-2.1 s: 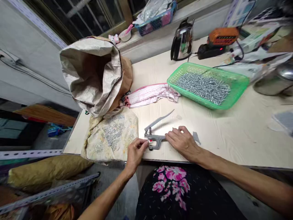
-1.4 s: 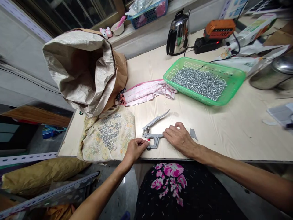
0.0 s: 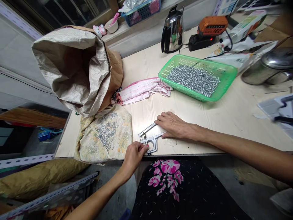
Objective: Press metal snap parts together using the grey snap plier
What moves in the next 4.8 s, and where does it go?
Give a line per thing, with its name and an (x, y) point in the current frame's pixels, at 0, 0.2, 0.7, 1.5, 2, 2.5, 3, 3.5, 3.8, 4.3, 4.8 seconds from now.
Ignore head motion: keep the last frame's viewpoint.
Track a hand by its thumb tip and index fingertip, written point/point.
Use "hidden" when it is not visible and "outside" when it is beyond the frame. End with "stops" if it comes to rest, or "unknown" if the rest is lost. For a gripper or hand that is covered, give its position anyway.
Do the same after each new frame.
grey metal snap plier: (153, 137) (155, 136) (161, 132) (151, 137) (148, 134) (148, 134) (148, 135) (149, 135) (148, 136) (148, 135) (149, 138)
small metal snap pin: hidden hidden hidden hidden hidden hidden hidden (124, 129) (141, 141) (141, 142) (143, 146)
left hand: (148, 146)/(145, 151) (160, 140)/(156, 126) (163, 135)/(162, 132) (146, 143)/(141, 149) (138, 138)/(137, 144) (142, 72)/(140, 64) (115, 126)/(117, 127) (122, 128)/(124, 130) (140, 141)/(141, 143) (141, 141)/(142, 144) (144, 145)/(143, 150)
right hand: (161, 136)/(159, 126) (161, 136)/(159, 127) (165, 133)/(167, 131) (159, 135)/(160, 137) (159, 130)/(159, 134) (158, 130)/(159, 134) (158, 133)/(157, 135) (156, 133)/(157, 135) (157, 133)/(156, 136) (158, 132)/(159, 136) (157, 132)/(159, 137)

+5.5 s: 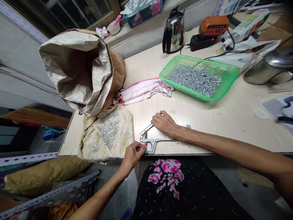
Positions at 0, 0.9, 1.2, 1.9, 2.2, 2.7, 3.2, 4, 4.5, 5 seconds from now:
grey metal snap plier: (152, 141) (153, 141) (159, 138) (161, 128) (152, 119) (153, 120) (152, 121) (152, 122) (151, 122) (152, 125)
small metal snap pin: hidden hidden hidden hidden hidden hidden hidden hidden (128, 122) (145, 129)
left hand: (143, 147)/(144, 152) (144, 146)/(145, 150) (162, 142)/(163, 125) (163, 129)/(159, 130) (162, 130)/(165, 126) (155, 127)/(153, 124) (140, 118)/(141, 120) (116, 121)/(117, 123) (127, 121)/(128, 122) (144, 129)/(145, 130)
right hand: (154, 120)/(154, 123) (165, 141)/(160, 128) (166, 142)/(159, 125) (164, 126)/(165, 129) (170, 124)/(171, 118) (172, 109)/(172, 110) (172, 108)/(171, 110) (173, 110)/(171, 111) (161, 119)/(163, 117) (163, 125)/(163, 130)

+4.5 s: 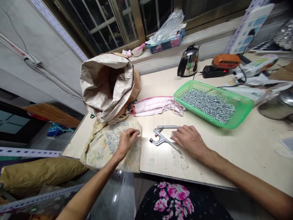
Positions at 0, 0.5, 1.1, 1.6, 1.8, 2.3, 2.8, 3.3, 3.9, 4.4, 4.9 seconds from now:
grey metal snap plier: (163, 137) (163, 141) (163, 140) (163, 146) (163, 147) (163, 147) (174, 146) (161, 144) (161, 149) (164, 145) (165, 146)
small metal snap pin: (139, 133) (156, 144) (155, 144) (155, 151) (155, 153) hidden hidden hidden hidden hidden hidden
left hand: (138, 132)/(139, 133) (154, 143)/(156, 145) (155, 143)/(156, 144) (156, 149)/(154, 153) (156, 150)/(154, 155) (160, 150)/(157, 146) (175, 150)/(175, 145) (178, 160)/(181, 153) (157, 151)/(150, 153) (163, 120)/(162, 117) (126, 123)/(127, 124)
right hand: (173, 136)/(175, 135) (175, 143)/(174, 149) (174, 142)/(174, 147) (172, 148)/(173, 149) (173, 154)/(169, 130) (173, 150)/(172, 138) (179, 149)/(180, 147) (180, 142)/(179, 137) (172, 155)/(176, 149) (176, 148)/(178, 148) (177, 147)/(179, 150)

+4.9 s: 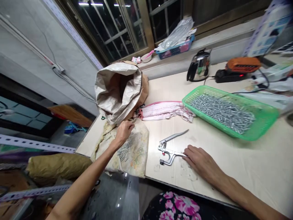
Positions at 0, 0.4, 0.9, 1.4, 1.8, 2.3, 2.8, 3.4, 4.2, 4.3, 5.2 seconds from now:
grey metal snap plier: (171, 153) (171, 153) (170, 154) (171, 154) (170, 157) (170, 158) (169, 158) (169, 157) (179, 153) (179, 152) (167, 157)
small metal snap pin: hidden hidden (157, 153) (163, 158) (162, 163) (161, 164) (162, 164) (161, 164) hidden hidden hidden
left hand: (133, 126)/(134, 127) (130, 134)/(130, 137) (155, 152)/(156, 153) (162, 157)/(163, 160) (162, 162)/(159, 165) (164, 163)/(159, 167) (164, 163)/(160, 167) (161, 162)/(158, 168) (183, 155)/(179, 155) (183, 156)/(180, 151) (160, 156)/(155, 158)
right hand: (184, 155)/(187, 158) (184, 156)/(187, 159) (187, 157)/(187, 164) (187, 157)/(188, 164) (184, 160)/(186, 166) (184, 167)/(178, 139) (184, 167)/(176, 136) (183, 162)/(178, 141) (182, 153)/(185, 156) (182, 154)/(183, 151) (179, 159)/(180, 155)

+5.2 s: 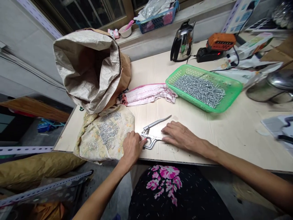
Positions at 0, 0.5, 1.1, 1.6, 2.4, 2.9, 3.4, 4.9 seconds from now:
grey metal snap plier: (153, 137) (152, 136) (152, 139) (152, 139) (153, 137) (153, 139) (153, 139) (160, 138)
left hand: (146, 139)/(142, 141) (152, 115)/(149, 118) (113, 123)/(116, 124) (118, 128)/(118, 132) (144, 140)/(144, 142) (145, 143)/(144, 147) (146, 144)/(142, 150) (161, 143)/(163, 128)
right hand: (164, 138)/(164, 134) (162, 140)/(163, 139) (163, 139)/(164, 142) (163, 139)/(164, 141) (163, 137)/(165, 141) (165, 136)/(166, 142) (163, 144)/(159, 125) (165, 142)/(161, 130)

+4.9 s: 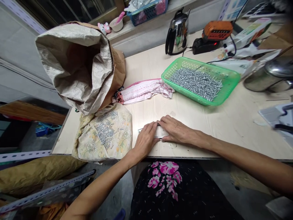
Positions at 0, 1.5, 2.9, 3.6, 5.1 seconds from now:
grey metal snap plier: (157, 135) (150, 139) stops
small metal snap pin: hidden hidden (120, 131) (142, 147) (143, 150)
left hand: (159, 140)/(160, 125) (146, 142)/(141, 144) (116, 131)/(118, 133) (141, 146)/(142, 148) (144, 148)/(141, 154)
right hand: (163, 138)/(159, 127) (161, 135)/(161, 131) (161, 138)/(162, 140) (163, 137)/(164, 145) (162, 142)/(156, 125)

